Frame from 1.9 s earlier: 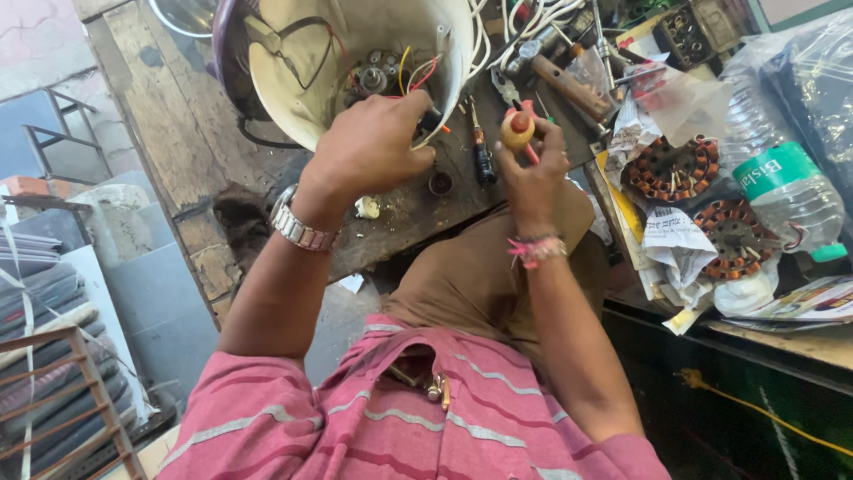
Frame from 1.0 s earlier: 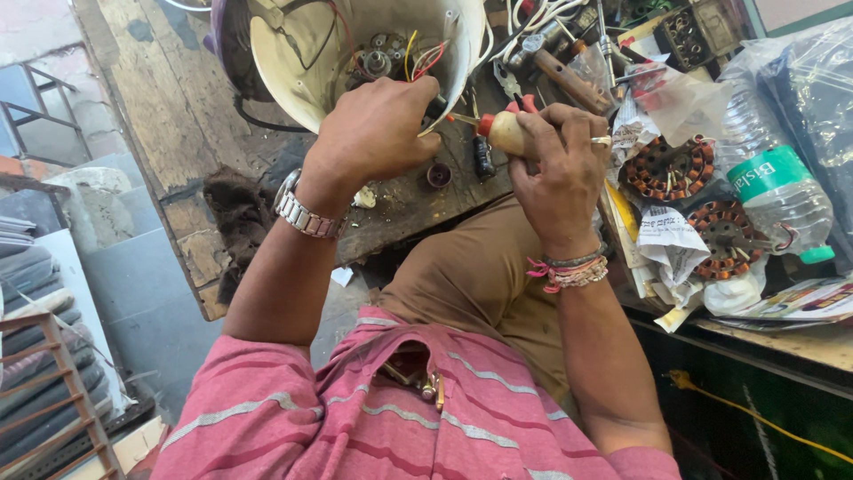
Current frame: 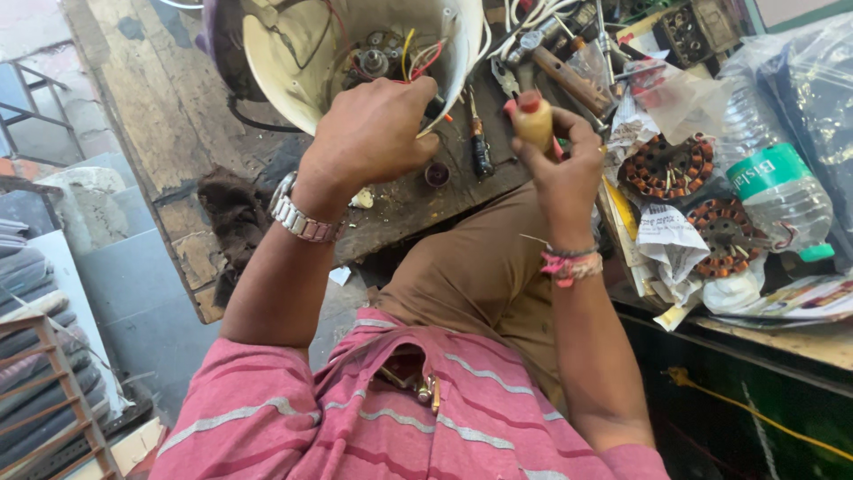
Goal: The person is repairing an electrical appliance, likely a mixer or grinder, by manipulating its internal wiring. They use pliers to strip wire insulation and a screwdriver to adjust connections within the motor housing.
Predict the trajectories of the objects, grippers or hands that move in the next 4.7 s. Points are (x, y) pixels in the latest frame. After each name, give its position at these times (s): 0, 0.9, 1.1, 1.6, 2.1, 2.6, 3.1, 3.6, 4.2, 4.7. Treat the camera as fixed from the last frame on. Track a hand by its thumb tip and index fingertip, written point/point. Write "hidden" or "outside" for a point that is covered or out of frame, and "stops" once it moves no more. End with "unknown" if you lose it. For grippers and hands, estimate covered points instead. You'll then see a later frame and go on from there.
small yellowish oil bottle with red nozzle: (533, 123) (503, 105) stops
round purple knob: (436, 173) hidden hidden (495, 120) (496, 122) (485, 132) (469, 122) (454, 124) (448, 120) (451, 118)
right hand: (518, 142)/(549, 115) (440, 193)/(424, 163) (441, 195)/(416, 171) (525, 119)/(499, 104) (525, 117)/(495, 110) (514, 124)/(504, 99) (497, 127)/(479, 99) (482, 114)/(462, 116) (467, 108)/(454, 114) (447, 124)/(455, 108)

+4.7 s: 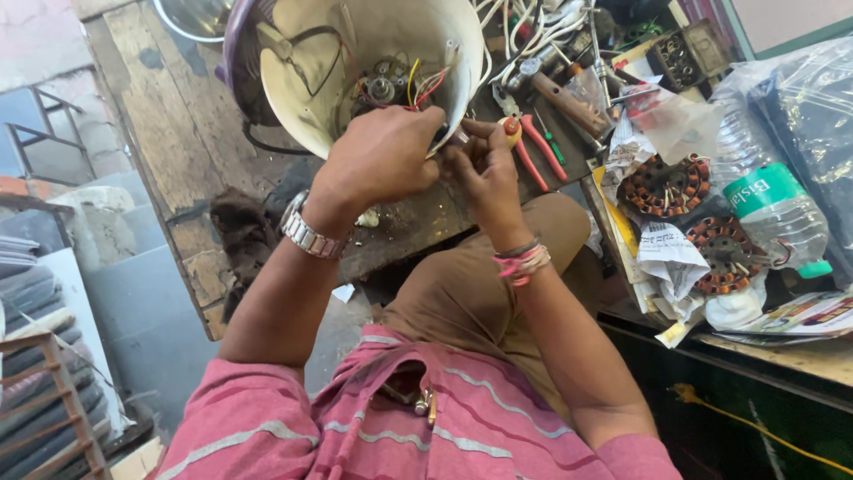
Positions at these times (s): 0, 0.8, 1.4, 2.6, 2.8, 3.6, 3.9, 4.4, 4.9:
left hand: (428, 158)/(425, 136) (424, 161)/(421, 140) (428, 163)/(420, 141) (401, 173)/(431, 82) (401, 167)/(435, 83) (407, 106)/(402, 85) (407, 106)/(403, 88) (416, 122)/(398, 99) (420, 131)/(390, 109)
right hand: (452, 148)/(460, 133) (479, 124)/(456, 148) (440, 158)/(459, 130) (430, 163)/(421, 132) (430, 160)/(419, 131) (430, 167)/(457, 141) (451, 159)/(442, 151) (442, 162)/(455, 142) (436, 158)/(447, 142)

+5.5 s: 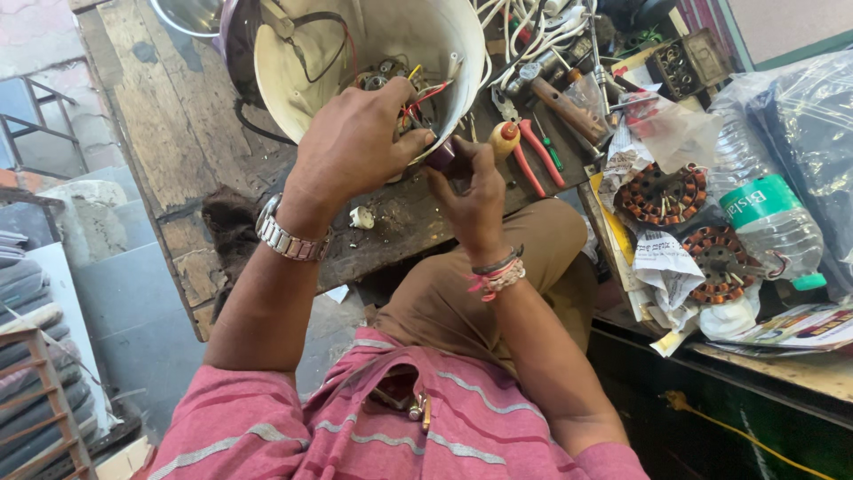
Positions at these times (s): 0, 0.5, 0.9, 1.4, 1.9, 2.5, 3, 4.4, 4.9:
left hand: (427, 137)/(399, 112) (428, 137)/(397, 114) (416, 119)/(410, 105) (415, 121)/(411, 118) (406, 121)/(404, 116) (409, 122)/(407, 118) (416, 119)/(412, 117) (429, 132)/(411, 120) (427, 128)/(408, 120)
right hand: (428, 167)/(456, 142) (431, 181)/(463, 150) (436, 294)/(437, 281) (443, 288)/(449, 281) (450, 284)/(456, 278) (443, 280)/(448, 274) (438, 180)/(469, 141) (483, 148)/(432, 187) (446, 159)/(435, 167)

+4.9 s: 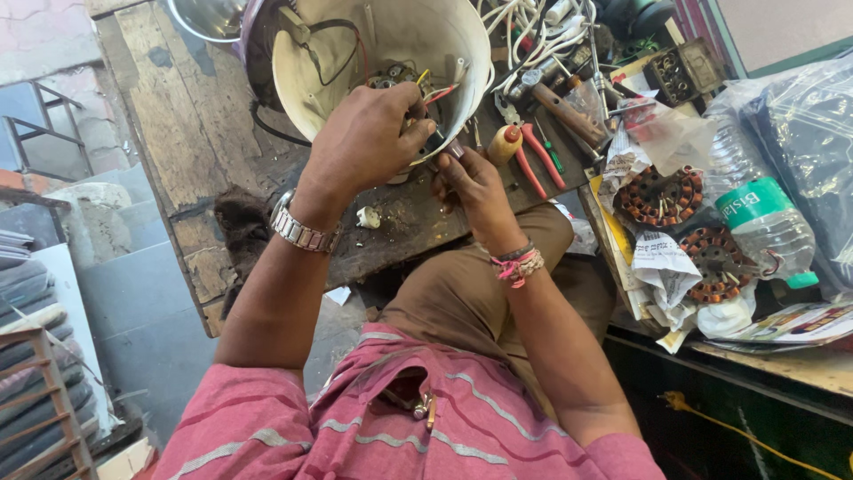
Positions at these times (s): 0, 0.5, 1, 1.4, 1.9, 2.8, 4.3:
round purple knob: (449, 153) (449, 159) (453, 155) (463, 165) (451, 199) (446, 206) (446, 206)
red-handled pliers: (528, 143) (528, 143) (528, 143) (528, 143) (528, 143) (538, 143) (491, 216)
left hand: (430, 126)/(411, 118) (433, 127)/(416, 117) (425, 117)/(414, 117) (428, 119)/(412, 117) (434, 120)/(417, 114) (426, 114)/(424, 111) (421, 136)/(437, 115)
right hand: (449, 157)/(437, 166) (438, 171)/(461, 134) (426, 167)/(467, 128) (445, 175)/(462, 133) (464, 194)/(468, 176) (555, 153)/(552, 167) (508, 259)/(476, 231)

